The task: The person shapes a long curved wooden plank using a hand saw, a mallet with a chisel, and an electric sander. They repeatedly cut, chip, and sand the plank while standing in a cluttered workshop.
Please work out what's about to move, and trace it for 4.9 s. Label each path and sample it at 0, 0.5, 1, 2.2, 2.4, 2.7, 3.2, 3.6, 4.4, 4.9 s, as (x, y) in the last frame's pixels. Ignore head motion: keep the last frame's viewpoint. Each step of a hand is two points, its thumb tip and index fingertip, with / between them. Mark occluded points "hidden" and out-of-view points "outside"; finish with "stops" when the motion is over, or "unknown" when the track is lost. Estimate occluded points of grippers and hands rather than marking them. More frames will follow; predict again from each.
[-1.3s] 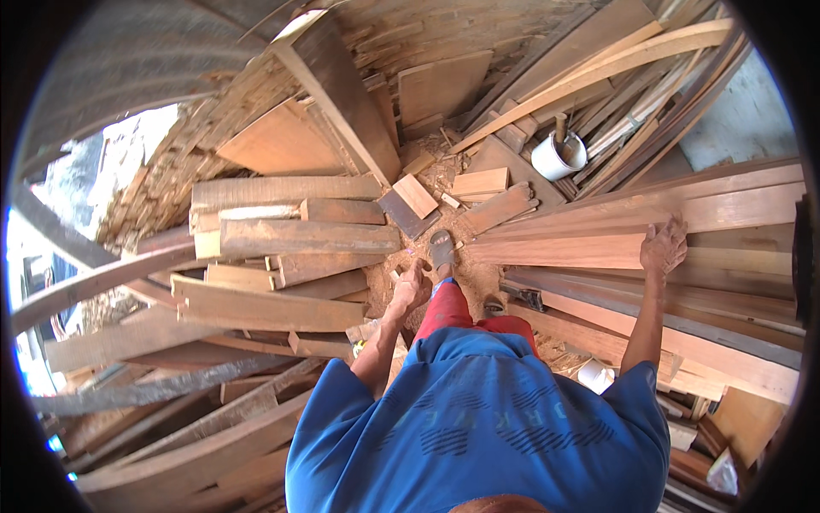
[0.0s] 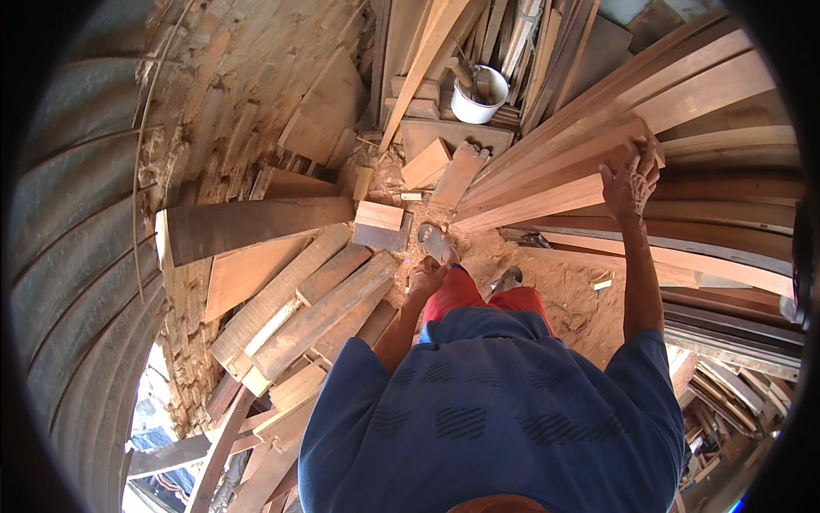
short reddish wooden beam: (559, 183) (564, 179) (562, 189) (633, 247) stops
left hand: (446, 269)/(436, 267) (445, 277)/(436, 273) (454, 285)/(445, 276) (590, 307)/(591, 300) (590, 309)/(591, 297) (622, 301)/(623, 295) (630, 311)/(628, 307) (638, 324)/(635, 321) (654, 345)/(653, 340) (671, 372)/(670, 370)
right hand: (605, 165)/(629, 139) (601, 164)/(627, 139) (597, 162)/(624, 134) (561, 367)/(558, 363) (583, 371)/(579, 369) (594, 377)/(590, 374) (591, 383)/(586, 380) (615, 380)/(613, 379) (633, 402)/(630, 400) (636, 396)/(633, 396)

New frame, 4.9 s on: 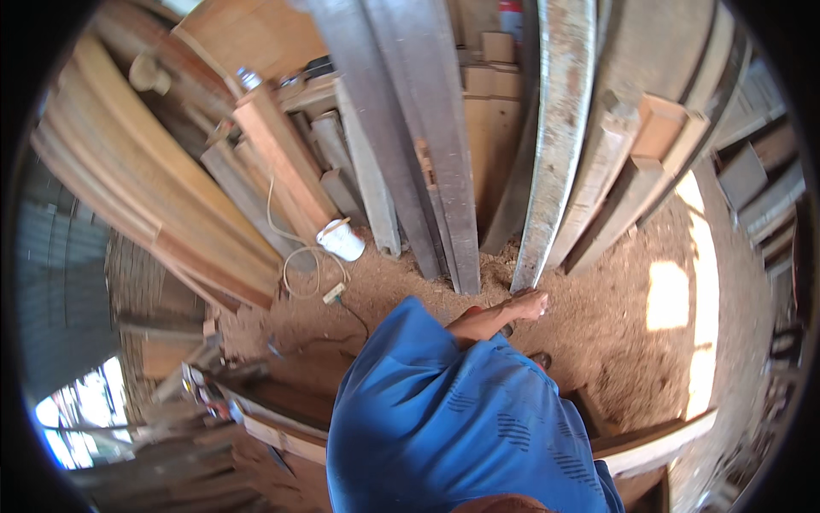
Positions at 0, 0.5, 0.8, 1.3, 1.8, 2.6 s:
left hand: (536, 310)/(534, 308) (462, 369)/(450, 364) (488, 365)/(481, 364) (549, 329)/(544, 327) (623, 253)/(618, 249) (678, 227)/(669, 228)
right hand: (556, 395)/(552, 399) (611, 326)/(609, 327) (585, 367)/(587, 371) (647, 348)/(640, 349) (660, 359)/(658, 362) (746, 236)/(744, 238)

